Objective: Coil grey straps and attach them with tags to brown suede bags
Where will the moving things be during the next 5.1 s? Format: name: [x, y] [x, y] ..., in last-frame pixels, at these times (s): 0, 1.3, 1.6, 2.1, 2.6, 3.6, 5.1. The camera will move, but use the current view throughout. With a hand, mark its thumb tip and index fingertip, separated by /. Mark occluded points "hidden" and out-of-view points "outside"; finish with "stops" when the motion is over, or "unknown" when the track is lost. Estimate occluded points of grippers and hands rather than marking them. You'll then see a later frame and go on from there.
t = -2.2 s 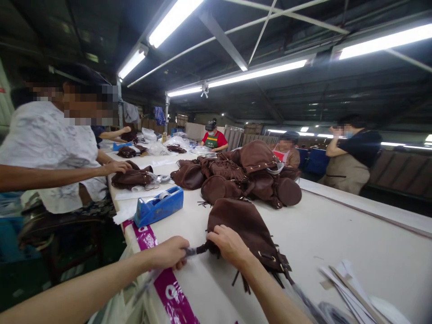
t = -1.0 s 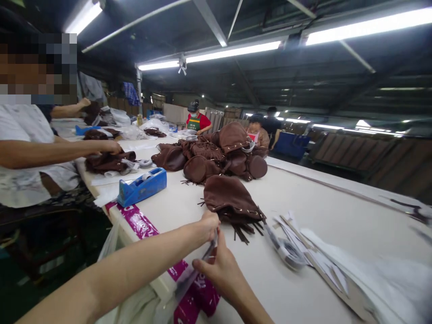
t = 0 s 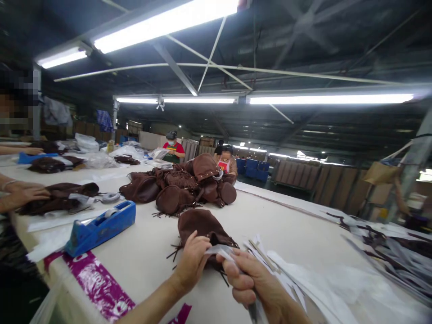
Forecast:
grey plastic-wrapped strap: [231, 261] [242, 240] [243, 240] [226, 262] [218, 257] [239, 308] [237, 277]
left hand: [209, 254]/[215, 254] [229, 253]/[232, 245] [231, 255]/[230, 271] [222, 269]/[230, 277] [219, 259]/[221, 270] [226, 299]/[237, 303] [235, 277]/[230, 288]
right hand: [227, 255]/[220, 257] [247, 246]/[235, 244] [243, 237]/[237, 227] [227, 270]/[212, 261] [218, 263]/[207, 248] [238, 287]/[239, 288] [264, 254]/[266, 255]

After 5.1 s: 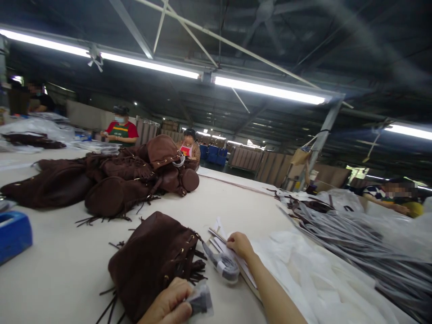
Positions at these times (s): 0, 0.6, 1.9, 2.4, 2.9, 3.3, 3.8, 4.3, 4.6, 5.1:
grey plastic-wrapped strap: [199, 300] [199, 299] hidden hidden [191, 279] [191, 286] [197, 297] [197, 301] stops
paper tag strip: hidden hidden hidden [229, 215] [224, 248] [212, 310] [203, 323] outside outside [196, 301]
right hand: [225, 242]/[228, 242] [228, 243]/[231, 247] [223, 229]/[225, 227] [226, 216]/[227, 221] unknown

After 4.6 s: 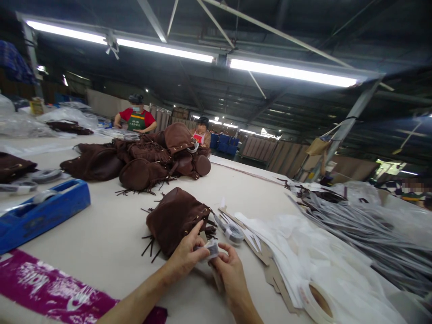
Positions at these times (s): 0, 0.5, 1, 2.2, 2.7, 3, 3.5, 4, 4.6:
grey plastic-wrapped strap: [212, 248] [211, 249] [208, 249] [203, 249] [201, 250] [201, 258] [205, 259] [205, 256] [207, 254]
paper tag strip: [214, 268] [210, 247] [206, 243] [208, 263] [204, 248] [206, 245] [208, 253] [208, 252] [209, 250]
left hand: [208, 253]/[204, 221] [209, 253]/[209, 233] [209, 253]/[205, 237] [208, 246]/[204, 246] [207, 243]/[201, 244] [206, 249]/[203, 254] [205, 252]/[211, 262] [206, 260]/[210, 260] [204, 260]/[205, 259]
right hand: [210, 254]/[218, 247] [211, 252]/[217, 237] [209, 252]/[213, 245] [217, 243]/[217, 251] [213, 259]/[202, 258] [208, 255]/[203, 260] [208, 259]/[210, 265] [209, 257]/[207, 258] [208, 256]/[210, 249]

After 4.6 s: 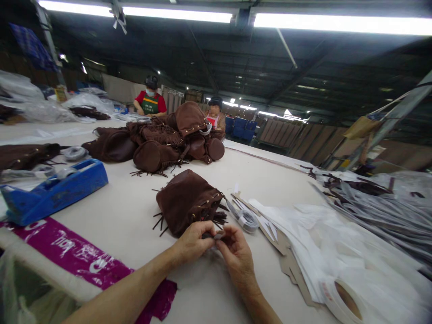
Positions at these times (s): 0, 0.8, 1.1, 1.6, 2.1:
grey plastic-wrapped strap: [217, 238] [213, 251] [206, 250] [209, 250] [208, 243]
paper tag strip: [219, 234] [216, 246] [211, 248] [213, 247] [212, 239]
left hand: [214, 243]/[214, 242] [215, 244]/[215, 239] [213, 245]/[214, 236] [213, 243]/[216, 238] [218, 233]/[215, 235]
right hand: [218, 239]/[220, 233] [221, 248]/[213, 249] [216, 258]/[208, 247] [217, 252]/[209, 247] [217, 244]/[210, 242]

